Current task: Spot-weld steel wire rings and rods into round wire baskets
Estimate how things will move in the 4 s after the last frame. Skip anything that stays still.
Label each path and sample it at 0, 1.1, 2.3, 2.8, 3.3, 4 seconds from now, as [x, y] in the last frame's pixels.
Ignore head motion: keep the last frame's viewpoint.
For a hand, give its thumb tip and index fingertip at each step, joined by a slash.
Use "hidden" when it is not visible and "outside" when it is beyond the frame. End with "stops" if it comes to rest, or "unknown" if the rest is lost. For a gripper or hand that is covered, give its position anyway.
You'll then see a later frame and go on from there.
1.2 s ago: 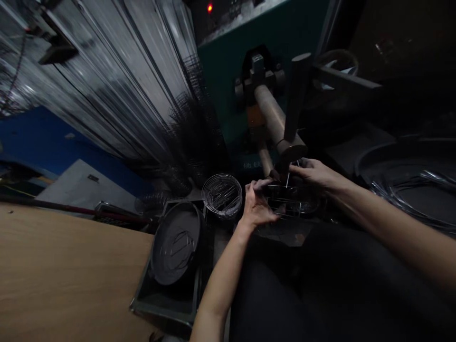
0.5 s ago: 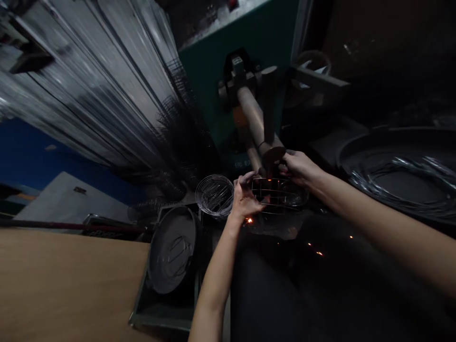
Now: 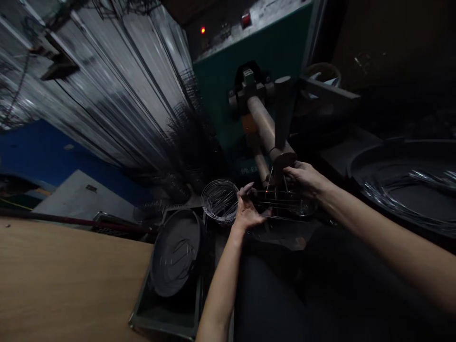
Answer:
round wire basket with arched handles: [282, 202] [281, 203] outside outside outside outside
left hand: [272, 208]/[251, 184] [271, 216]/[254, 187] [294, 266]/[297, 271] [271, 268]/[277, 244] [286, 263]/[284, 251] [289, 246]/[292, 238]

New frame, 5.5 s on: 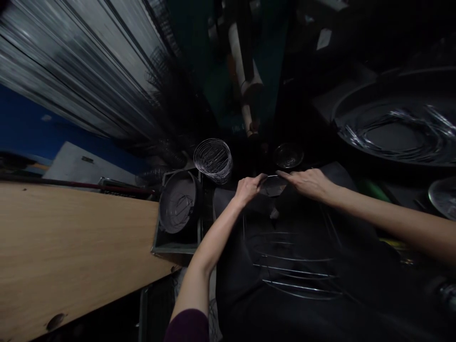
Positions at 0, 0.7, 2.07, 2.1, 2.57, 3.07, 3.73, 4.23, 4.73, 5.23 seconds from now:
round wire basket with arched handles: [289, 247] [288, 232] [275, 201] [274, 201] [271, 198] [284, 198] [278, 186] [274, 183] [269, 179] [273, 178]
left hand: [265, 182]/[266, 177] [253, 164]/[255, 160] [243, 136]/[244, 139] [243, 136]/[244, 139] [243, 136]/[243, 142] [212, 164]/[219, 162] unknown
right hand: [293, 180]/[277, 172] [290, 160]/[273, 152] [265, 131]/[263, 130] [264, 132]/[263, 130] [268, 129]/[269, 134] [305, 133]/[298, 138] [341, 153]/[321, 154] [331, 147]/[316, 152] [335, 146]/[319, 149] [331, 151]/[322, 149]

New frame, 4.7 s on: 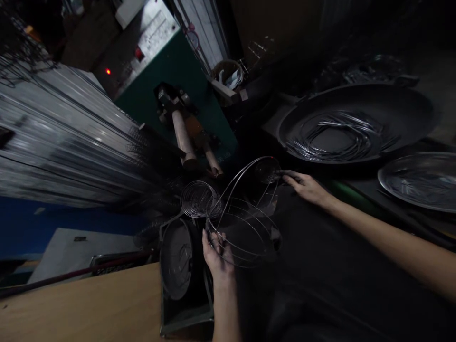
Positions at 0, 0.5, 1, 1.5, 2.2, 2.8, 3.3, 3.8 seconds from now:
round wire basket with arched handles: [244, 217] [244, 216] [234, 211] [222, 209] [212, 202] [210, 200] [213, 203] [210, 204]

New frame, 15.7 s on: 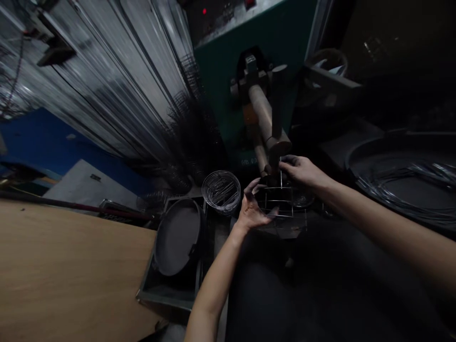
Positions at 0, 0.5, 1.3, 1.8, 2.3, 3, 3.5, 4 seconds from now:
round wire basket frame: [279, 209] [276, 197] [278, 191] [271, 194] [269, 195] [269, 195] [273, 194] [274, 199]
curved steel wire handle: [281, 179] [282, 177] [283, 174] [274, 177] [276, 177] [276, 177] [274, 172] [270, 180]
curved steel wire handle: hidden hidden hidden hidden hidden [387, 162] [326, 157] [279, 173]
left hand: [281, 209]/[257, 181] [279, 201]/[255, 172] [275, 194]/[253, 168] [257, 201]/[241, 177] [246, 236]/[238, 223] [410, 156]/[412, 174] [265, 202]/[252, 167] [258, 195]/[249, 180]

